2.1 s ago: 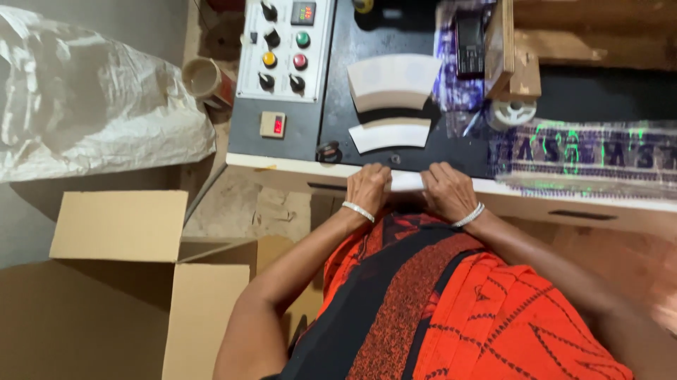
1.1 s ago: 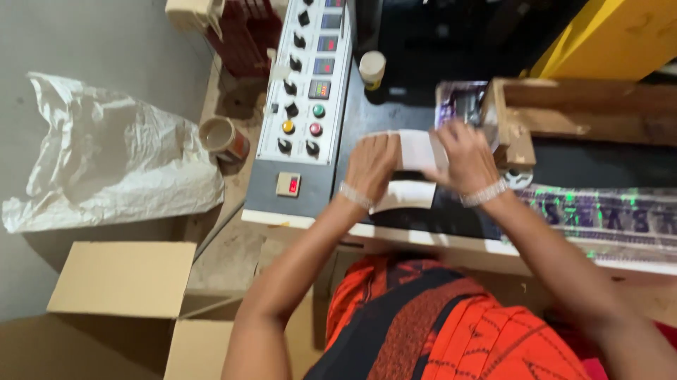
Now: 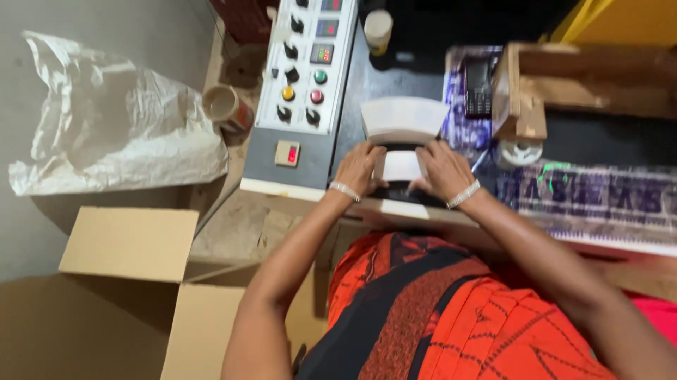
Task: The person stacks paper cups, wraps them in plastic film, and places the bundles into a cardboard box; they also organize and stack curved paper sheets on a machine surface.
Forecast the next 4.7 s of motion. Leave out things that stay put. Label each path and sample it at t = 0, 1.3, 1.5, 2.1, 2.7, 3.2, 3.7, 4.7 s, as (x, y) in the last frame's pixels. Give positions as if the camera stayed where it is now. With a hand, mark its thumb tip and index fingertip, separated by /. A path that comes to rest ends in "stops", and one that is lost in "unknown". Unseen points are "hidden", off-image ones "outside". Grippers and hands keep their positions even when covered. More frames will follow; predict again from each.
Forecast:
thin bunch of curved paper sheets: hidden (409, 196) (406, 177) hidden hidden hidden hidden hidden
thin bunch of curved paper sheets: hidden hidden hidden (408, 127) (425, 177) (415, 201) hidden hidden
left hand: (382, 174)/(384, 148) (387, 194)/(387, 193) (385, 175)/(383, 171) (378, 135)/(392, 101) (394, 186)/(403, 161) (396, 204)/(394, 198) (385, 175)/(384, 140) (394, 219)/(396, 184)
right hand: (412, 187)/(422, 152) (429, 199)/(434, 194) (423, 177)/(431, 174) (421, 140)/(428, 99) (434, 196)/(443, 159) (429, 210)/(438, 200) (414, 176)/(420, 134) (435, 216)/(439, 180)

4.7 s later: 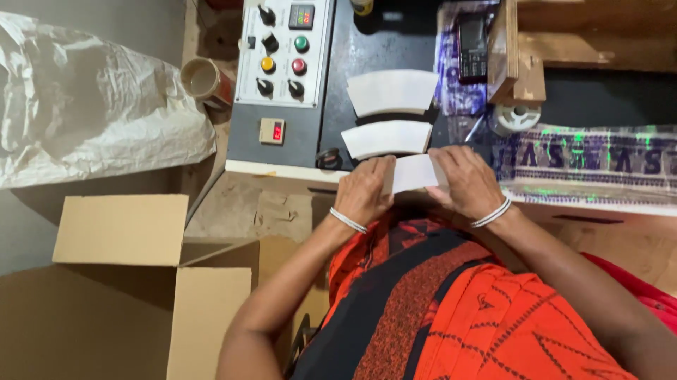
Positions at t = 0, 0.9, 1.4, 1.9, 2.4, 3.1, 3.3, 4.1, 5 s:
thin bunch of curved paper sheets: hidden hidden (396, 98) (401, 85) (411, 190) (387, 136) hidden hidden hidden
thin bunch of curved paper sheets: hidden hidden hidden hidden hidden hidden (395, 98) (420, 191) (388, 145)
left hand: (389, 196)/(391, 159) (380, 166)/(381, 168) (378, 131)/(375, 87) (371, 95)/(383, 74) (387, 196)/(389, 176) (374, 159)/(369, 120) (371, 125)/(374, 85) (388, 194)/(396, 171) (366, 160)/(368, 139)
right hand: (431, 190)/(435, 153) (425, 176)/(432, 169) (405, 126)/(414, 79) (409, 107)/(415, 70) (424, 204)/(427, 168) (404, 153)/(407, 117) (402, 124)/(408, 79) (428, 201)/(432, 165) (408, 162)/(412, 134)

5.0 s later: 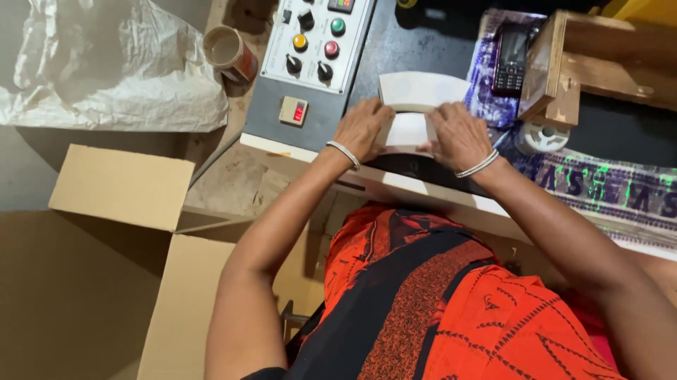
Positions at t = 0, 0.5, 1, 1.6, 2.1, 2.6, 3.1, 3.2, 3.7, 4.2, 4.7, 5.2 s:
stack of curved white paper sheets: (407, 134) (407, 134) (407, 134) (407, 134) (404, 136) (411, 139) (399, 125) (406, 125) (415, 133) (409, 131) (428, 134) (394, 82)
thin bunch of curved paper sheets: hidden (414, 91) (429, 178) (413, 165) hidden hidden hidden hidden hidden hidden hidden hidden
left hand: (383, 141)/(389, 120) (386, 94)/(400, 73) (399, 177)/(408, 153) (383, 157)/(386, 160) (383, 163)/(389, 125) (381, 172)/(394, 130) (400, 160)/(392, 97) (401, 160)/(395, 98) (423, 180)/(415, 99) (394, 160)/(394, 106) (400, 164)/(389, 126) (380, 121)/(344, 91)
right hand: (424, 150)/(434, 122) (422, 114)/(432, 74) (437, 187)/(450, 152) (426, 174)/(440, 162) (419, 164)/(426, 127) (424, 186)/(430, 135) (412, 169)/(406, 111) (425, 167)/(421, 112) (416, 178)/(434, 135) (410, 169)/(415, 107) (444, 173)/(453, 121) (400, 122)/(427, 63)

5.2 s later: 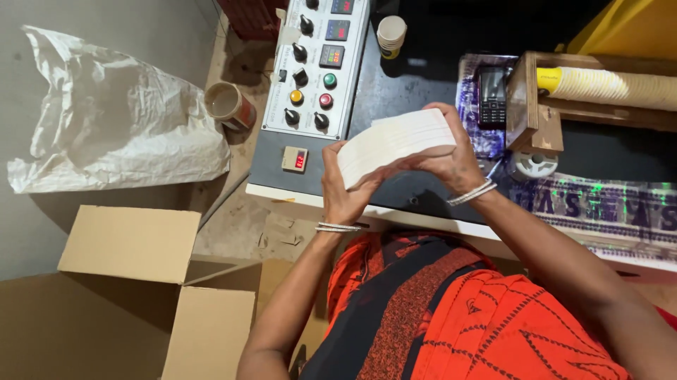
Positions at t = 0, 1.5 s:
stack of curved white paper sheets: (397, 146) (304, 77)
left hand: (382, 168)/(346, 142) (428, 150)/(433, 129)
right hand: (401, 167)/(421, 113) (325, 93)/(350, 51)

